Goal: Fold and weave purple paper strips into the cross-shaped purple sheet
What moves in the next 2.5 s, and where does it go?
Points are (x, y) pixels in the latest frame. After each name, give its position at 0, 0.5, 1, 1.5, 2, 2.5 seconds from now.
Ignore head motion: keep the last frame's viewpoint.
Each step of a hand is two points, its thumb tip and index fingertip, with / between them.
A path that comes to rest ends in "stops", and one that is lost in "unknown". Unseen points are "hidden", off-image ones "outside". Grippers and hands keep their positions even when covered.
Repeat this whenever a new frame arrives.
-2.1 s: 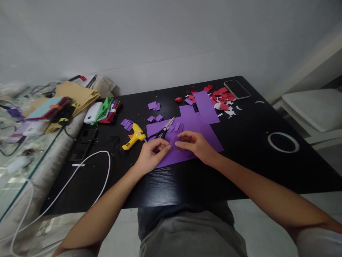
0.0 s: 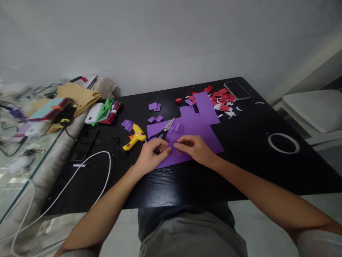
small purple paper piece: (172, 144) (141, 121) (134, 124) (129, 127) stops
long purple paper strip: (189, 117) (189, 117) (189, 117) (189, 117) (189, 117) (173, 120)
left hand: (171, 148)/(168, 150) (140, 125)/(139, 129) (139, 129)/(139, 128) (164, 144)/(163, 139) (164, 143)/(159, 135) (166, 144)/(168, 142)
right hand: (172, 147)/(175, 146) (175, 142)/(174, 141) (190, 137)/(181, 132) (178, 144)/(177, 133) (184, 137)/(184, 124) (186, 133)/(184, 123)

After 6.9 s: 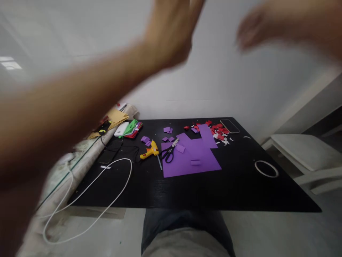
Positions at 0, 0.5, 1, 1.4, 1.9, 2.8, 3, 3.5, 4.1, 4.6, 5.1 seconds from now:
long purple paper strip: (188, 143) (188, 145) (188, 143) (188, 144) (189, 148) (182, 156) (182, 162) (185, 168) (175, 167) (173, 173) (171, 170)

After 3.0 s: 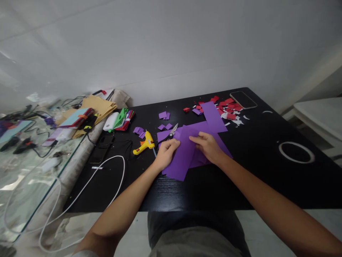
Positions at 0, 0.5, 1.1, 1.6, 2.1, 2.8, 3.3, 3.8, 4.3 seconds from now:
long purple paper strip: (183, 153) (186, 160) (175, 160) (172, 168) (170, 165) (170, 168) stops
left hand: (180, 140)/(177, 149) (185, 144)/(186, 146) (190, 150)/(184, 148) (186, 144)/(183, 147) (183, 143)/(182, 147) (184, 145)/(182, 147) (185, 145)/(182, 149) (185, 146)/(182, 148) (186, 148)/(183, 149)
right hand: (188, 139)/(190, 138) (185, 141)/(189, 146) (189, 135)/(189, 140) (184, 142)/(185, 144) (185, 145)/(184, 141) (184, 148)/(184, 142) (184, 149)/(184, 143) stops

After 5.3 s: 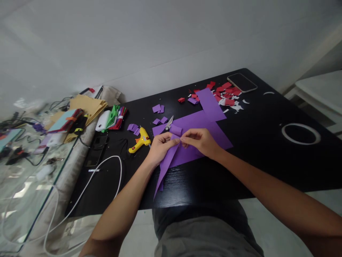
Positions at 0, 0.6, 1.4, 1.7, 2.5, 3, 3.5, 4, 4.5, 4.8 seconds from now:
long purple paper strip: (166, 163) (171, 160) (176, 161) (177, 144) (192, 163) (195, 166) stops
left hand: (181, 140)/(177, 142) (176, 134)/(176, 140) (182, 140)/(181, 145) (181, 141)/(178, 147) (180, 140)/(174, 145) (183, 140)/(176, 147) (185, 143)/(179, 149) (186, 146)/(179, 148) (183, 142)/(178, 142) (181, 142)/(181, 134)
right hand: (180, 139)/(181, 141) (181, 137)/(183, 139) (181, 136)/(183, 140) (189, 122)/(192, 127) (178, 140)/(178, 136) (180, 138)/(181, 141) (181, 139)/(181, 141) (180, 140)/(181, 142) (180, 139)/(180, 141) (181, 137)/(180, 139)

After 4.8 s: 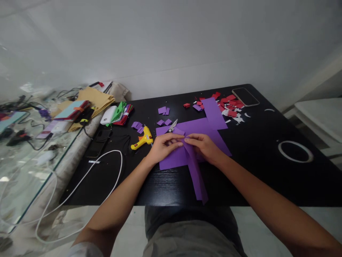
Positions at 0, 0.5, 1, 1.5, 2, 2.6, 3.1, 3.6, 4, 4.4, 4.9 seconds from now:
long purple paper strip: (194, 169) (196, 169) (197, 170) (197, 169) (198, 169) (198, 168) (195, 169) (192, 166) (193, 164) (190, 163) (184, 153)
left hand: (184, 144)/(184, 137) (184, 146)/(183, 139) (184, 146)/(184, 140) (184, 146)/(184, 140) (184, 146)/(184, 140) (180, 139)/(181, 139) (180, 142)/(177, 146) (177, 139)/(175, 144) (176, 140)/(174, 144) (178, 136)/(176, 140) (174, 132)/(174, 135)
right hand: (184, 140)/(183, 141) (183, 142)/(182, 143) (183, 142)/(183, 144) (183, 142)/(183, 144) (183, 142)/(183, 144) (184, 141)/(184, 143) (182, 143)/(183, 146) (182, 138)/(181, 147) (181, 142)/(180, 148) (178, 145)/(178, 153) (179, 144)/(178, 151)

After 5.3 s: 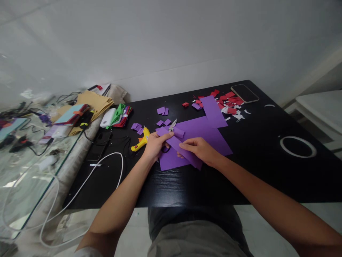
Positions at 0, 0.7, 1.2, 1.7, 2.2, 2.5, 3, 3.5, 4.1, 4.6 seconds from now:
long purple paper strip: (180, 148) (176, 142) (174, 142) (169, 137) (169, 138) (169, 138) (170, 140) (186, 156) (168, 138) (147, 128)
left hand: (173, 133)/(170, 138) (180, 136)/(177, 144) (181, 138)/(177, 145) (175, 135)/(172, 142) (178, 137)/(173, 146) (179, 138)/(173, 148) (159, 124)/(158, 130) (177, 135)/(173, 142) (168, 129)/(166, 135) (159, 125)/(158, 130)

